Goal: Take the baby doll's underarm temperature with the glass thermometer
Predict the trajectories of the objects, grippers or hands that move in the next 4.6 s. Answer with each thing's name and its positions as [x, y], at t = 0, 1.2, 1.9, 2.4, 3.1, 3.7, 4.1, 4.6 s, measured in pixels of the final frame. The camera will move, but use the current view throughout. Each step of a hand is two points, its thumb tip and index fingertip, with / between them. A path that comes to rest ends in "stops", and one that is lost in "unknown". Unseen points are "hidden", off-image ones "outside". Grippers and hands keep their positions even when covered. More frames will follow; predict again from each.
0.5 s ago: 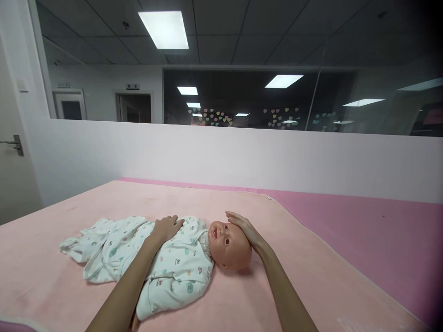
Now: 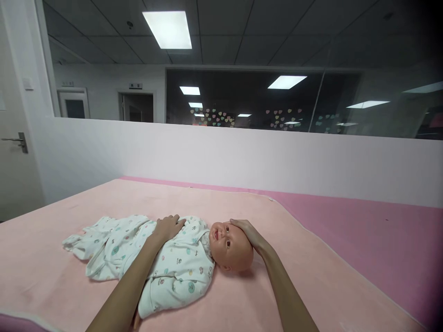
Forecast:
left hand: [185, 219]/[180, 225] [184, 220]/[179, 226] [185, 220]/[180, 225] [184, 220]/[181, 223] [184, 220]/[181, 224] [184, 220]/[181, 224] [184, 220]/[183, 221] [198, 242]/[202, 237]
right hand: [231, 219]/[227, 228] [231, 219]/[225, 217] [231, 219]/[225, 221] [231, 219]/[226, 224] [231, 219]/[226, 215] [231, 219]/[226, 219] [232, 219]/[226, 220] [241, 214]/[238, 215]

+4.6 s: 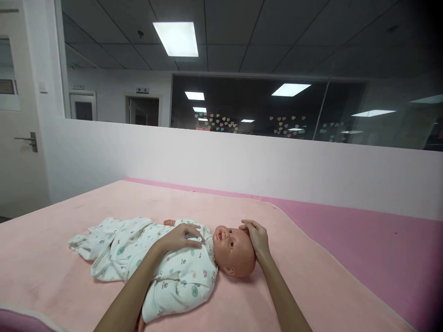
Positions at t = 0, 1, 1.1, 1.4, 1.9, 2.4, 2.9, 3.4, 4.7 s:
glass thermometer with blue cap: hidden hidden hidden hidden hidden hidden [207, 228] [189, 220] [251, 291]
left hand: [202, 248]/[206, 243] [192, 221]/[194, 225] [192, 221]/[193, 228] [193, 221]/[193, 230] [191, 219]/[193, 227] [191, 219]/[194, 225] [191, 219]/[193, 227] [171, 220]/[172, 220] [200, 244]/[203, 237]
right hand: [245, 221]/[242, 222] [190, 222]/[193, 216] [190, 221]/[193, 215] [193, 230]/[197, 223] [201, 229]/[198, 230] [197, 225]/[194, 228] [211, 225]/[210, 232] [212, 215]/[208, 224] [243, 293]/[239, 280]

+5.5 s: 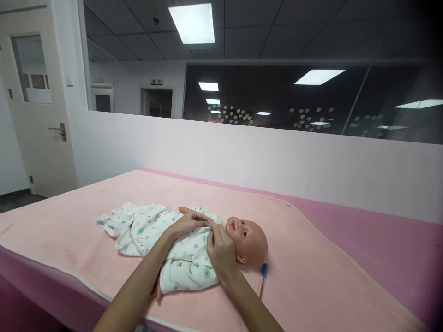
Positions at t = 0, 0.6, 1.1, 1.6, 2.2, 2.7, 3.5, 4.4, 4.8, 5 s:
left hand: [210, 225]/[216, 223] [210, 226]/[215, 226] [210, 230]/[215, 228] [210, 229]/[214, 227] [209, 228]/[212, 227] [211, 237]/[215, 230] [202, 222]/[206, 220] [191, 235]/[192, 228] [191, 233]/[193, 227] [191, 231]/[193, 227]
right hand: [214, 232]/[208, 222] [214, 232]/[205, 227] [214, 229]/[207, 226] [216, 230]/[208, 225] [217, 232]/[211, 232] [218, 232]/[212, 231] [212, 234]/[205, 230] [197, 230]/[195, 231] stops

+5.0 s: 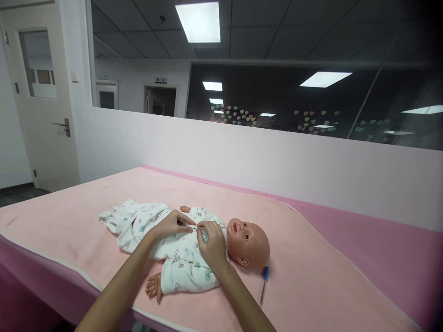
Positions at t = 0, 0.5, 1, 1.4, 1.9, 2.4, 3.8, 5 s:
left hand: [194, 231]/[195, 227] [195, 233]/[199, 223] [195, 232]/[199, 223] [195, 233]/[198, 223] [195, 234]/[197, 220] [196, 230]/[199, 225] [177, 240]/[180, 231] [177, 236]/[178, 230]
right hand: [200, 229]/[196, 229] [201, 231]/[196, 230] [200, 231]/[195, 233] [200, 231]/[195, 232] [200, 230]/[195, 225] [198, 231]/[196, 232] [185, 230]/[187, 232] [185, 229]/[186, 231]

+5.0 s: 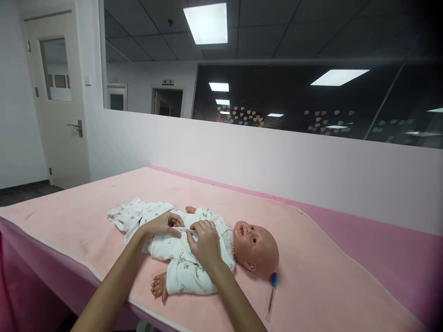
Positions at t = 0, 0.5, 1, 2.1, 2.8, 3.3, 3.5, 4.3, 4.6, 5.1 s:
glass thermometer with blue cap: [272, 295] [272, 295] [272, 295] [272, 295] [272, 295] [279, 297] [283, 298] [199, 210] [205, 213] [221, 177]
left hand: [182, 237]/[183, 231] [180, 240]/[181, 230] [184, 231]/[185, 230] [181, 237]/[183, 233] [183, 226]/[183, 219] [182, 227]/[185, 218] [182, 224]/[185, 217] [183, 215]/[185, 216] stops
right hand: [190, 230]/[191, 233] [192, 229]/[191, 231] [193, 228]/[192, 230] [194, 228]/[192, 230] [266, 313]/[279, 312] unknown

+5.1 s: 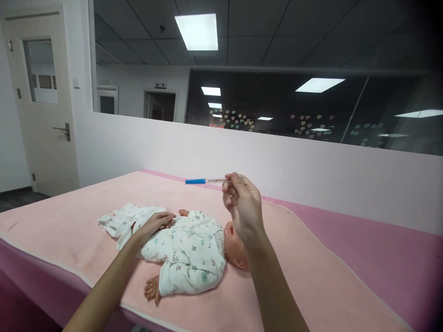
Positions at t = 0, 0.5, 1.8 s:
glass thermometer with blue cap: [208, 181] [206, 181] [219, 197]
right hand: [228, 175]/[222, 180] [238, 173]/[226, 177] [251, 197]/[238, 197]

